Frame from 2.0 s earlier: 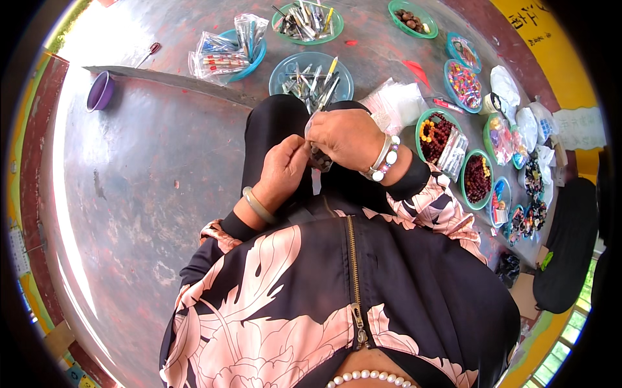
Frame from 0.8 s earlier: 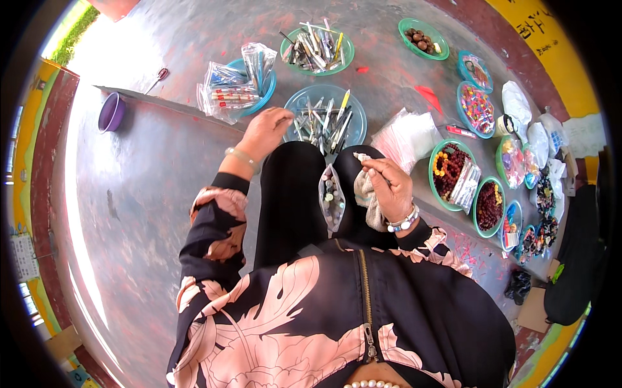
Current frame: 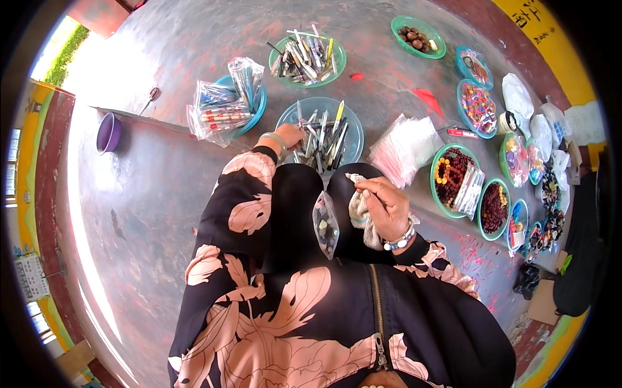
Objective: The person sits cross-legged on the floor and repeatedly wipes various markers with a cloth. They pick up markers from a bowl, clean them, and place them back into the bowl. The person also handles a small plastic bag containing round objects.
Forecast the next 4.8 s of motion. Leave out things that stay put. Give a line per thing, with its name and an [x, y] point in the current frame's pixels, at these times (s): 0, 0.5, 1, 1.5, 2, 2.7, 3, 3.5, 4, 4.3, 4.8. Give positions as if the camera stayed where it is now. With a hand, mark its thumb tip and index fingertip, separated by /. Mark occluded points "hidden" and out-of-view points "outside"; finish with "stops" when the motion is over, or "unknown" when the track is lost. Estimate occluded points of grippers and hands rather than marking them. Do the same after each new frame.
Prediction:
small clear plastic bag of pens: [326, 225] [326, 225] [326, 225] [326, 225] [326, 225] [326, 225] [326, 225] [326, 225] [330, 230] [332, 231] [335, 237]
white cloth with blue stripes: [363, 211] [379, 209] [384, 235] [384, 248] [409, 240] [411, 261] [388, 261] [407, 245] [398, 274] [385, 285] [371, 276]
patterned pen with clear cap: [299, 116] [299, 118] [383, 151] [383, 190] [381, 225] [329, 203] [326, 193] [359, 203] [361, 235] [344, 244] hidden
left hand: [306, 134]/[302, 139] [297, 159]/[304, 154] [363, 216]/[367, 210] [370, 233]/[376, 230] [371, 245]/[379, 239] [361, 237]/[372, 229] [363, 226]/[376, 216] [315, 220]/[320, 207] [318, 227]/[318, 227] [320, 229]/[320, 223] [323, 230]/[323, 228]
right hand: [368, 192]/[360, 185] [391, 195]/[380, 171] [395, 228]/[392, 165] [394, 227]/[384, 208] [439, 207]/[422, 205] [407, 236]/[393, 218] [386, 225]/[372, 212] [414, 204]/[415, 194] [394, 240]/[395, 235] [367, 246]/[365, 243] [345, 244]/[344, 239]

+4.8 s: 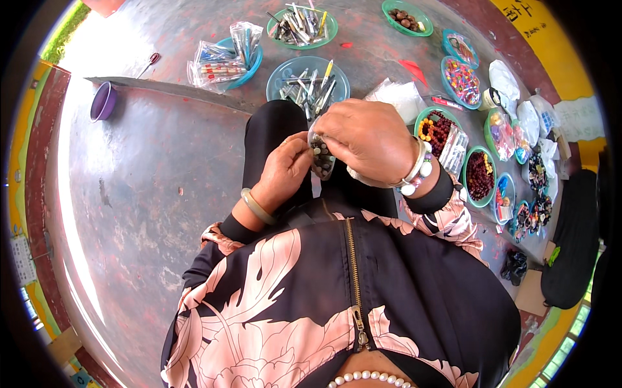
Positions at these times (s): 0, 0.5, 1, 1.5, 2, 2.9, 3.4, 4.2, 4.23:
small clear plastic bag of pens: [321, 157] [321, 159] [321, 147] [319, 148] [318, 133] stops
white cloth with blue stripes: [358, 177] [358, 172] [358, 169] [354, 157] [350, 146] [350, 137] [361, 139] [418, 139] [421, 138]
white pen with clear cap: hidden hidden hidden hidden hidden hidden [314, 45] [385, 125] [385, 123]
left hand: [309, 151]/[310, 150] [310, 149]/[315, 137] [306, 145]/[312, 133] [308, 148]/[311, 146] [287, 101]/[290, 100] [307, 88]/[312, 87] [307, 53]/[316, 58] [360, 150]/[369, 136] [361, 148]/[369, 137]
right hand: [331, 140]/[330, 133] [325, 143]/[323, 140] [335, 135]/[330, 130] [333, 147]/[326, 141] [347, 130]/[348, 117] [345, 127]/[344, 114] [366, 117]/[359, 113] [435, 133]/[424, 119] [433, 133]/[422, 119]

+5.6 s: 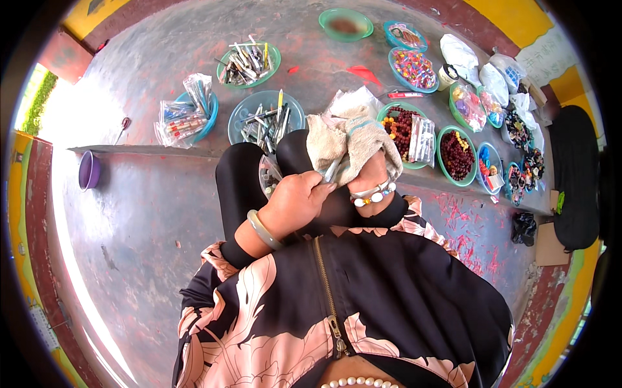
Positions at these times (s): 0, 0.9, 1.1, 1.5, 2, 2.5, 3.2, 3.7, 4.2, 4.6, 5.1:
small clear plastic bag of pens: [269, 176] [269, 176] [269, 176] [269, 176] [277, 191] [279, 185] [276, 183] [274, 181] [267, 169] stops
white cloth with blue stripes: [350, 144] [334, 188] [324, 194] [333, 177] [334, 181] [337, 166] [330, 151] [328, 186] [331, 177] [340, 156] [334, 150]
white pen with clear cap: [332, 169] [268, 132] [270, 136] [293, 137] [301, 172] [297, 198] hidden hidden hidden hidden hidden
left hand: [330, 185]/[319, 195] [296, 167]/[311, 157] [302, 166]/[315, 152] [275, 164]/[278, 159] [275, 203]/[265, 208] [274, 196]/[271, 201] [277, 199]/[275, 203] [269, 191]/[273, 196] [258, 181]/[268, 182] [258, 182]/[263, 194] [246, 127]/[247, 131]
right hand: [361, 124]/[348, 117] [331, 180]/[326, 169] [312, 177]/[308, 168] [340, 149]/[337, 143] [346, 166]/[344, 154] [325, 198]/[316, 190] [290, 195]/[295, 194] [293, 177]/[296, 174] [298, 175]/[293, 165] [297, 179]/[292, 172] [297, 175]/[295, 169]

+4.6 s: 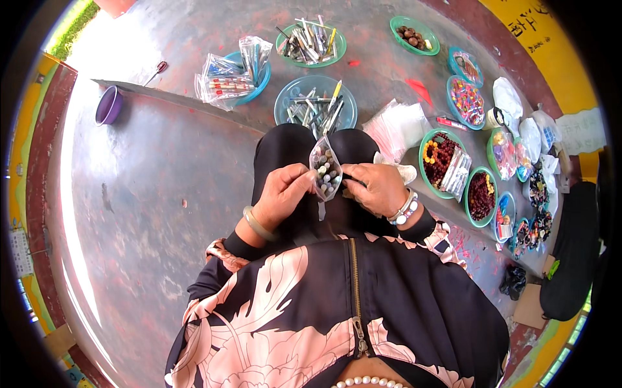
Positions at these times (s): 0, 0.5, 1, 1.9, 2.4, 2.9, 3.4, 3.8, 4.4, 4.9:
white cloth with blue stripes: [397, 172] [393, 164] [394, 161] [414, 176] [440, 176] [414, 183] [375, 209] [385, 207] [430, 200] [505, 195]
dark gray pen: hidden hidden hidden [286, 87] [362, 133] [387, 144] [383, 156] [391, 168] [395, 173] [411, 171]
left hand: [308, 172]/[309, 186] [301, 108]/[300, 112] [310, 131]/[297, 132] [269, 122]/[276, 118] [334, 174]/[344, 167] [362, 186]/[372, 175] [358, 198]/[367, 189] [360, 209]/[371, 199] [363, 212]/[373, 203] [378, 210]/[386, 202]
right hand: [348, 181]/[344, 171] [349, 176]/[349, 171] [351, 174]/[351, 168] [446, 143]/[437, 138] [470, 179]/[458, 159] [457, 171]/[441, 142] [394, 193]/[386, 188] [378, 234]/[368, 212] [456, 195]/[457, 192] [543, 208]/[536, 190]

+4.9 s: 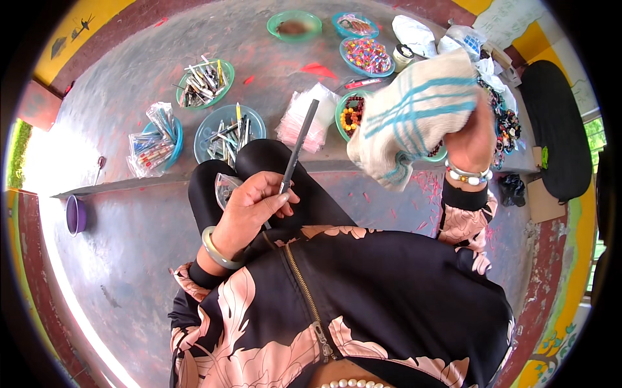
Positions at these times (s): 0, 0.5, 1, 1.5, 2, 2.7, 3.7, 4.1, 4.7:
small clear plastic bag of pens: [227, 190] [227, 190] [227, 190] [227, 190] [227, 190] [227, 190] [240, 199] [242, 200] [246, 194]
white cloth with blue stripes: [413, 114] [333, 157] [294, 175] [308, 152] [361, 116] [295, 199] [271, 189] [257, 186] [260, 172]
dark gray pen: [298, 147] [291, 143] [293, 131] [310, 145] [292, 160] [290, 125] [254, 197] [239, 202] [246, 192]
left hand: [284, 197]/[290, 186] [277, 192]/[284, 181] [286, 183]/[287, 186] [297, 194]/[293, 201] [281, 209]/[282, 213] [275, 196]/[276, 195] [235, 211]/[236, 212] [237, 211]/[237, 207] [235, 207]/[239, 199]
right hand: [464, 100]/[447, 89] [323, 151]/[312, 141] [296, 164]/[283, 162] [300, 154]/[302, 136] [346, 117]/[347, 109] [290, 169]/[283, 167] [284, 194]/[267, 185] [255, 201]/[244, 197] [259, 191]/[253, 185]

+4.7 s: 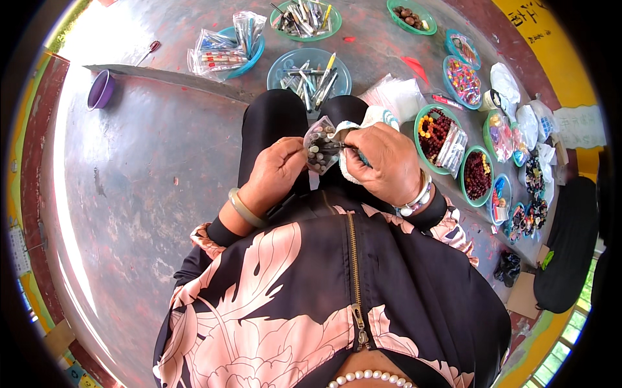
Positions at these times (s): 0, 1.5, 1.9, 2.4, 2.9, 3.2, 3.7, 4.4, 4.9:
small clear plastic bag of pens: [322, 145] [316, 152] [306, 136] [304, 117] [312, 112] stops
white cloth with blue stripes: [364, 134] [376, 129] [376, 147] [361, 172] [352, 177] [348, 163] [348, 158] [348, 156] [358, 163]
light blue pen: hidden hidden hidden hidden hidden hidden [307, 83] [298, 74] [276, 57]
left hand: [302, 152]/[308, 145] [299, 154]/[305, 154] [276, 133]/[286, 131] [275, 118]/[281, 116] [273, 125]/[282, 104] [248, 91]/[252, 99] [296, 83]/[305, 75] [275, 80]/[278, 79] [256, 93]/[262, 94]
right hand: [351, 151]/[352, 143] [327, 153]/[325, 148] [386, 128]/[381, 116] [358, 151]/[353, 144] [342, 152]/[333, 130] [355, 132]/[351, 129] [357, 132]/[352, 129] [358, 130]/[354, 128] [376, 156]/[371, 145]

